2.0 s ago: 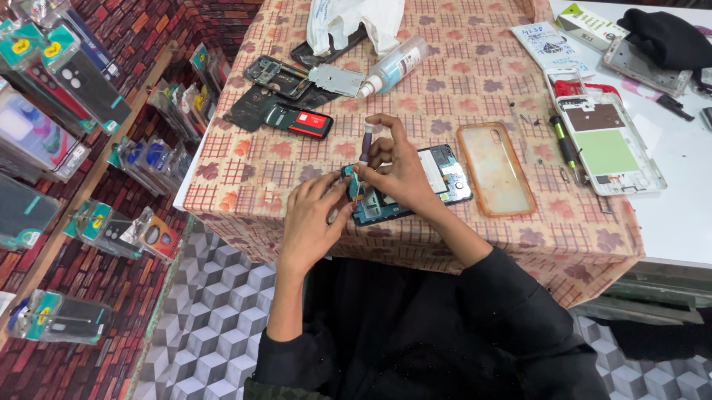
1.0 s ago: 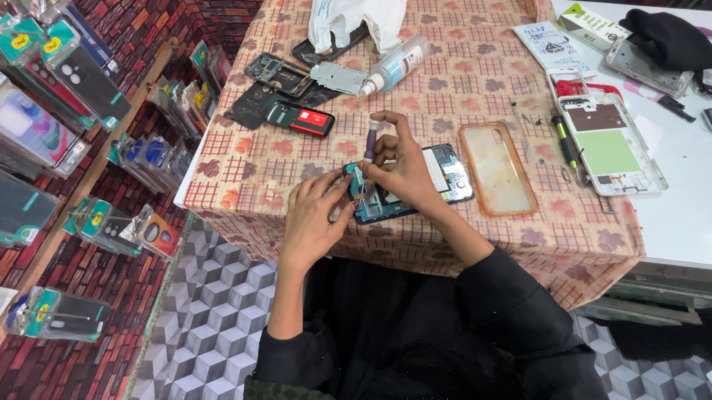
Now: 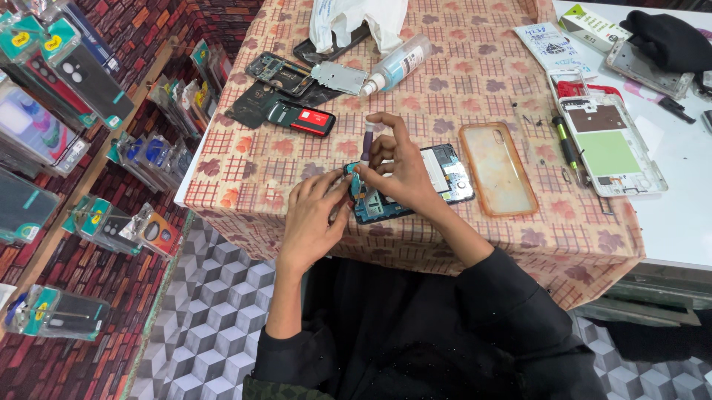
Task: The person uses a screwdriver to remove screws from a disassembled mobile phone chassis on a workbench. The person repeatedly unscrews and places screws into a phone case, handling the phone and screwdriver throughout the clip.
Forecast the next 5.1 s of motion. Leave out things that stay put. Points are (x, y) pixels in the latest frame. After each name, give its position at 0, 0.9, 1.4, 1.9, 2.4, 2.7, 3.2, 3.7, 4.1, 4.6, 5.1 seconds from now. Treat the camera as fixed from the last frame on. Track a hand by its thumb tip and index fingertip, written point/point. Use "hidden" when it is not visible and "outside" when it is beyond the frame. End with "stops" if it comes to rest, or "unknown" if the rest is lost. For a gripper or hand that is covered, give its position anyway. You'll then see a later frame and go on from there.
purple-handled precision screwdriver: (366, 149) (354, 172) (364, 164) (353, 170) (371, 153) (515, 134) (566, 166) (565, 166) (485, 161) (390, 174) (391, 176)
left hand: (348, 206)/(349, 177) (347, 210)/(347, 180) (357, 225)/(354, 198) (356, 222)/(353, 214) (355, 222)/(355, 217) (353, 224)/(357, 213) (355, 223)/(356, 218) (357, 223)/(357, 205) stops
right hand: (359, 169)/(371, 118) (358, 187)/(357, 145) (353, 185)/(359, 138) (355, 185)/(354, 144) (357, 174)/(378, 125) (499, 148)/(561, 113) (549, 175)/(604, 157) (549, 173)/(604, 157) (470, 168)/(530, 139) (378, 189)/(412, 147) (377, 191)/(410, 152)

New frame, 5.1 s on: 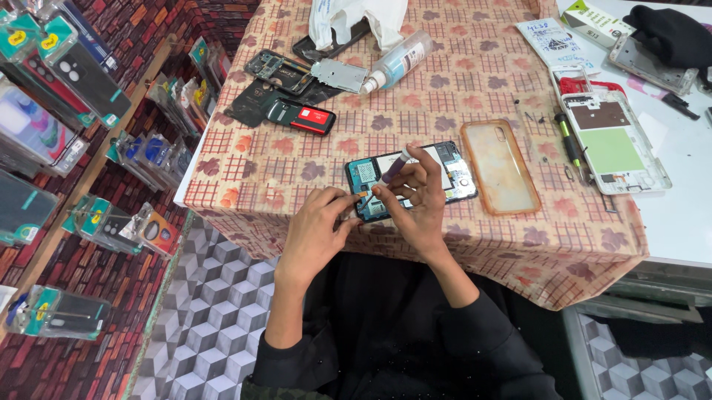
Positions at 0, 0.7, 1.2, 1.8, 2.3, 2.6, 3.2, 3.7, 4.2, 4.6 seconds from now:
purple-handled precision screwdriver: (390, 172) (392, 173) (386, 177) (358, 187) (364, 185) (355, 187) (353, 187) (358, 185) (348, 202) (379, 183)
left hand: (357, 222)/(354, 199) (357, 221)/(354, 199) (356, 222)/(355, 199) (355, 221)/(349, 203) (355, 221)/(351, 203) (356, 223)/(353, 203) (353, 220)/(353, 211) (352, 221)/(355, 211) (351, 223)/(354, 215) (352, 224)/(355, 209)
right hand: (377, 188)/(410, 148) (379, 189)/(414, 149) (376, 193)/(400, 153) (352, 198)/(360, 157) (356, 198)/(371, 162) (357, 199)/(359, 163) (357, 198)/(360, 162) (353, 200)/(363, 164) (354, 211)/(354, 180) (366, 196)/(396, 160)

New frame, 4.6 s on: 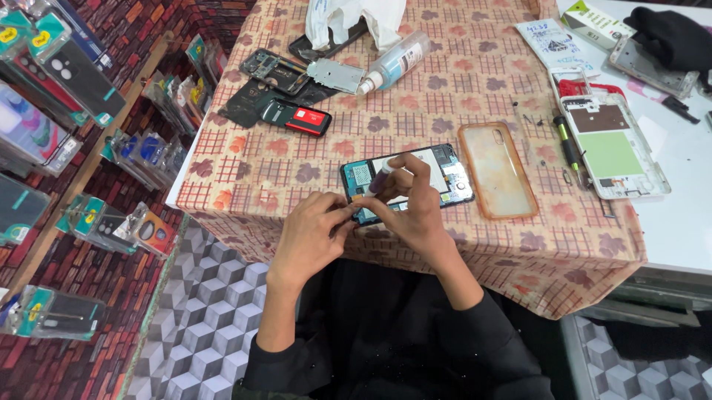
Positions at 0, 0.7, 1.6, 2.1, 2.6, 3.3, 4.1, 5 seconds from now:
purple-handled precision screwdriver: (377, 184) (569, 172) (560, 179) (553, 181) (555, 184) (547, 179) (559, 184) (563, 185)
opened blue smartphone with white battery: (407, 184) (409, 190) (405, 190) (390, 191) stops
left hand: (351, 226)/(354, 210) (361, 240)/(359, 209) (352, 225)/(356, 205) (328, 205)/(303, 189) (397, 239)/(393, 215) (401, 241)/(392, 223) (396, 241)/(393, 221) (394, 241)/(392, 221)
right hand: (365, 198)/(394, 162) (545, 178)/(612, 168) (540, 183)/(606, 171) (537, 185)/(604, 167) (538, 189)/(610, 172) (528, 188)/(595, 162) (530, 186)/(561, 167) (532, 186)/(559, 168)

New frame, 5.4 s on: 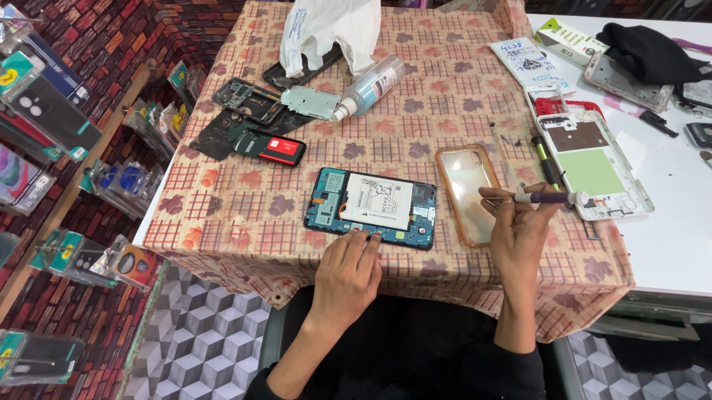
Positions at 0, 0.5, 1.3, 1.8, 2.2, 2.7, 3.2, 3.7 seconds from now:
purple-handled precision screwdriver: (536, 198) (533, 200) (528, 196) (520, 194) (521, 194) (515, 201) (499, 198) (523, 205)
right hand: (508, 199)/(530, 184) (506, 198)/(522, 188) (499, 202)/(579, 178) (508, 194)/(559, 175) (510, 194)/(560, 176) (499, 203)/(559, 189) (484, 204)/(539, 186) (515, 209)/(571, 206)

